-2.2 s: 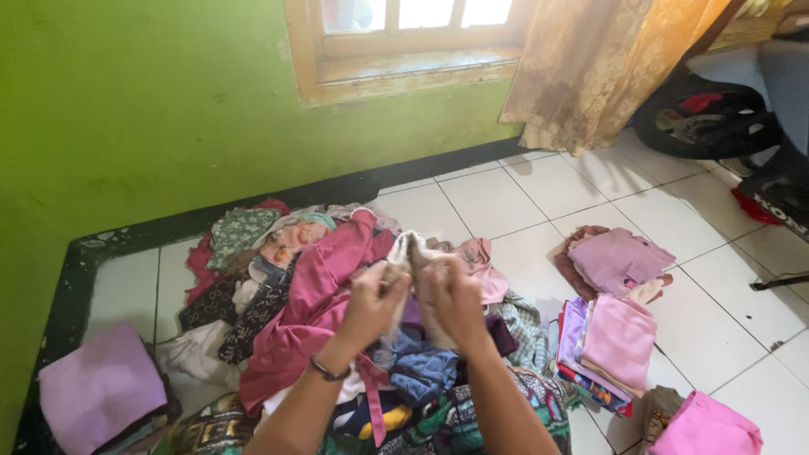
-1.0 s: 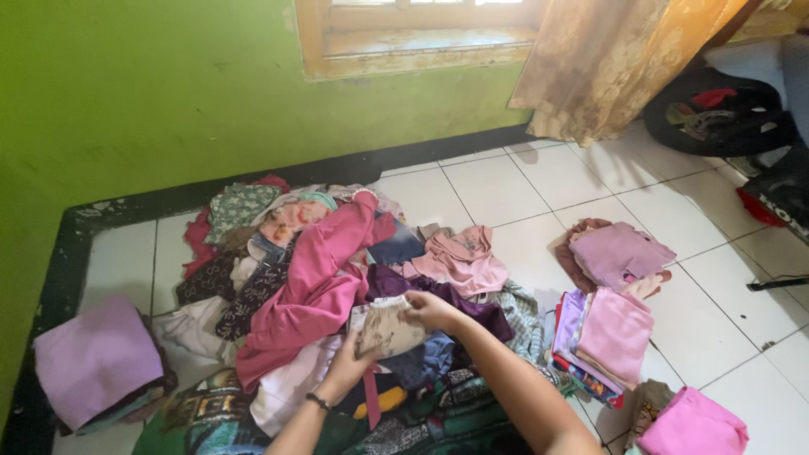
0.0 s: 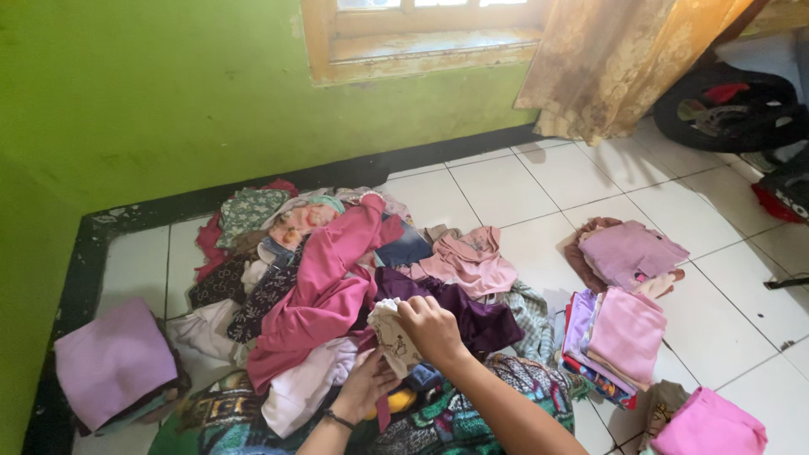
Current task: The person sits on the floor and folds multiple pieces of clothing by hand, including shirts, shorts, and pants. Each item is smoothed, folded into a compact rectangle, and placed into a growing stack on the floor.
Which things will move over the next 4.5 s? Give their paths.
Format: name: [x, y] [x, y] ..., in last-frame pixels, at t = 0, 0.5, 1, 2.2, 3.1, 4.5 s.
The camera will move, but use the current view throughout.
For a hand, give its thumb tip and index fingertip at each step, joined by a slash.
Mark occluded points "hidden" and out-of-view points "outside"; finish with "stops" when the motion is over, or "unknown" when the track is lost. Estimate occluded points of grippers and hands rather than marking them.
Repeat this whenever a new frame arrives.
cream printed garment: [396, 336] [387, 335] [372, 346] outside [108, 360] [138, 352]
left hand: [380, 349]/[389, 351] [353, 347]/[377, 332] [371, 364]/[378, 337] [15, 366]/[15, 346] [123, 359]/[110, 361] [392, 248]/[396, 234]
right hand: [398, 319]/[401, 306] [394, 317]/[408, 307] [385, 323]/[399, 302] [343, 398]/[336, 380] [455, 290]/[454, 284] [503, 268]/[509, 252]

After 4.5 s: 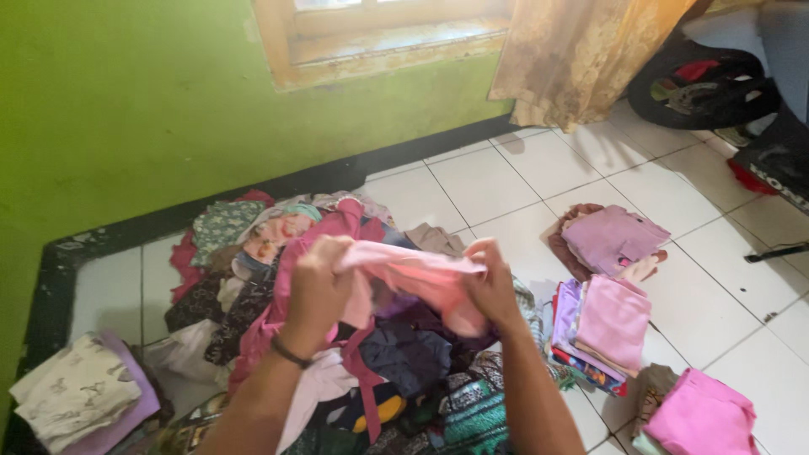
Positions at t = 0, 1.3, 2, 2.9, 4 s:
light pink bunny shirt: [415, 281] [371, 311] [428, 269] [418, 285] [428, 306]
left hand: [346, 260]/[350, 245] [376, 282]/[380, 277] [399, 251]/[372, 231] [357, 226]/[361, 204] [360, 329]/[363, 335]
right hand: [467, 269]/[473, 252] [399, 313]/[397, 302] [484, 221]/[488, 212] [486, 268]/[482, 252] [500, 294]/[496, 298]

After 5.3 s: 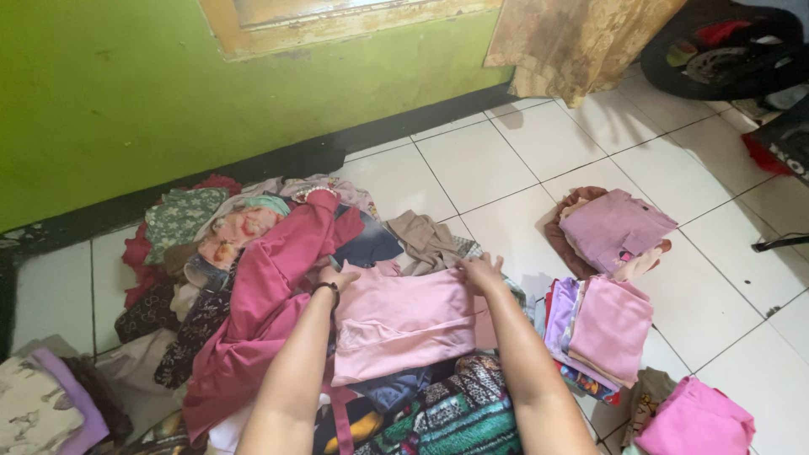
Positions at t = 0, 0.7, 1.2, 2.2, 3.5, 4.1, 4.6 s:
light pink bunny shirt: [404, 318] [416, 341] [412, 336] [409, 336] [366, 346] [370, 363] [511, 365]
left hand: [360, 272]/[338, 263] [349, 317]/[350, 318] [387, 345]/[385, 314] [396, 364]/[396, 326] [342, 326]/[329, 318] [328, 319]/[368, 304] [454, 321]/[486, 321]
right hand: [460, 278]/[457, 267] [508, 289]/[504, 285] [482, 277]/[494, 284] [473, 301]/[475, 293] [396, 311]/[407, 316] [370, 384]/[379, 367] [525, 336]/[522, 321]

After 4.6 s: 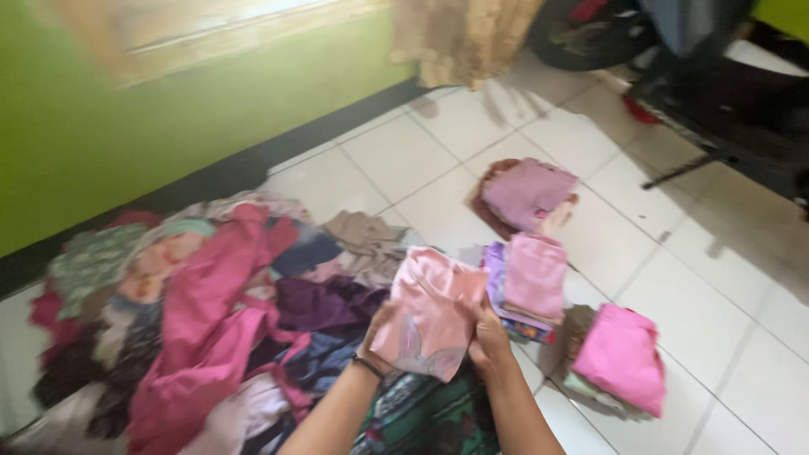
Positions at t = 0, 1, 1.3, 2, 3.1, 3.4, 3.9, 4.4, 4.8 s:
light pink bunny shirt: [430, 313] [555, 269] [558, 276] [546, 277] stops
beige pants: [367, 244] [367, 244] [367, 244] [372, 249] [357, 250] [338, 272] [315, 251] [293, 197] [314, 204]
left hand: [395, 300]/[427, 295] [517, 308]/[513, 308] [518, 317]/[509, 320] [422, 299]/[409, 281] [257, 229]/[277, 211] [226, 258]/[244, 237] [227, 185]/[224, 179] [206, 125]/[260, 144] [297, 272]/[274, 253]
right hand: [464, 301]/[460, 288] [529, 240]/[536, 249] [519, 244]/[527, 246] [499, 240]/[504, 237] [393, 204]/[407, 193] [386, 230]/[380, 218] [360, 167]/[368, 151] [271, 155]/[288, 115] [312, 116]/[326, 108]

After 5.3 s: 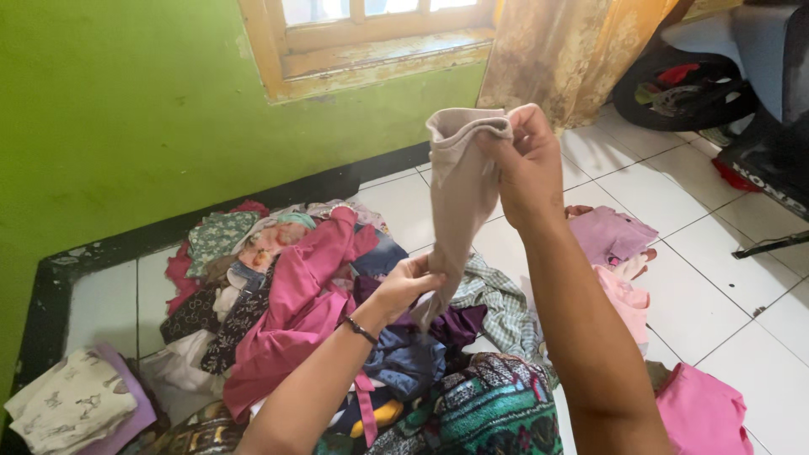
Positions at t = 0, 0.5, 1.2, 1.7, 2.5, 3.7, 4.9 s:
beige pants: [460, 202] [473, 239] [468, 237] [466, 243] [418, 310] [394, 298] [386, 371]
left hand: [441, 281]/[449, 267] [430, 273]/[418, 256] [444, 295]/[427, 275] [421, 312]/[423, 314] [373, 323]/[377, 316] [380, 322]/[375, 312] [373, 425]/[382, 409]
right hand: [483, 134]/[506, 131] [524, 130]/[544, 129] [504, 177]/[530, 176] [504, 183]/[529, 171] [501, 358]/[498, 338] [418, 305]/[409, 292] [413, 424]/[406, 413]

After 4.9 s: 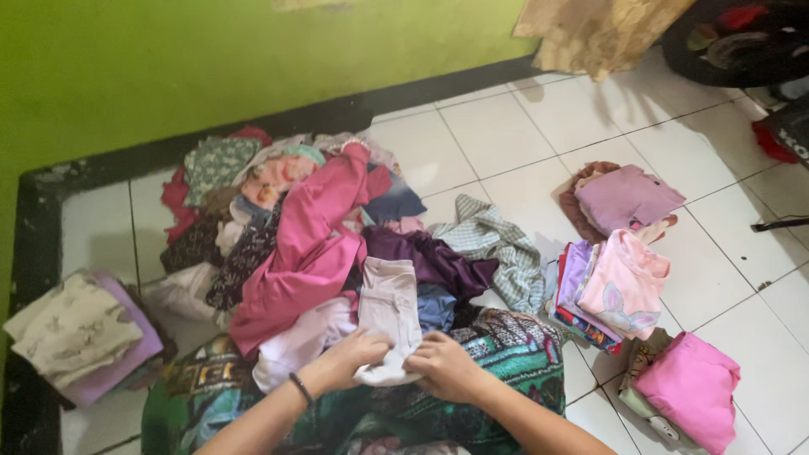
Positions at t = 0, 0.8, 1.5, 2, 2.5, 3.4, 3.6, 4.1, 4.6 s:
beige pants: [389, 318] [395, 293] [228, 328] [56, 335] [59, 345] stops
black floral garment: [243, 263] [243, 263] [243, 263] [243, 263] [243, 263] [308, 300] [345, 308] [351, 301] [357, 324]
left hand: [375, 369]/[384, 354] [384, 314]/[367, 292] [220, 349]/[203, 317] [27, 337]/outside [151, 292]/[124, 272] [339, 355]/[328, 338] [272, 307]/[274, 289] [283, 396]/[293, 343] [375, 305]/[366, 280]
right hand: [416, 371]/[409, 361] [392, 286]/[390, 278] [313, 288]/[309, 291] [337, 297]/[335, 300] [313, 290]/[306, 277] [354, 304]/[346, 292] [400, 271]/[398, 261] [449, 277]/[449, 261] [418, 291]/[425, 269]

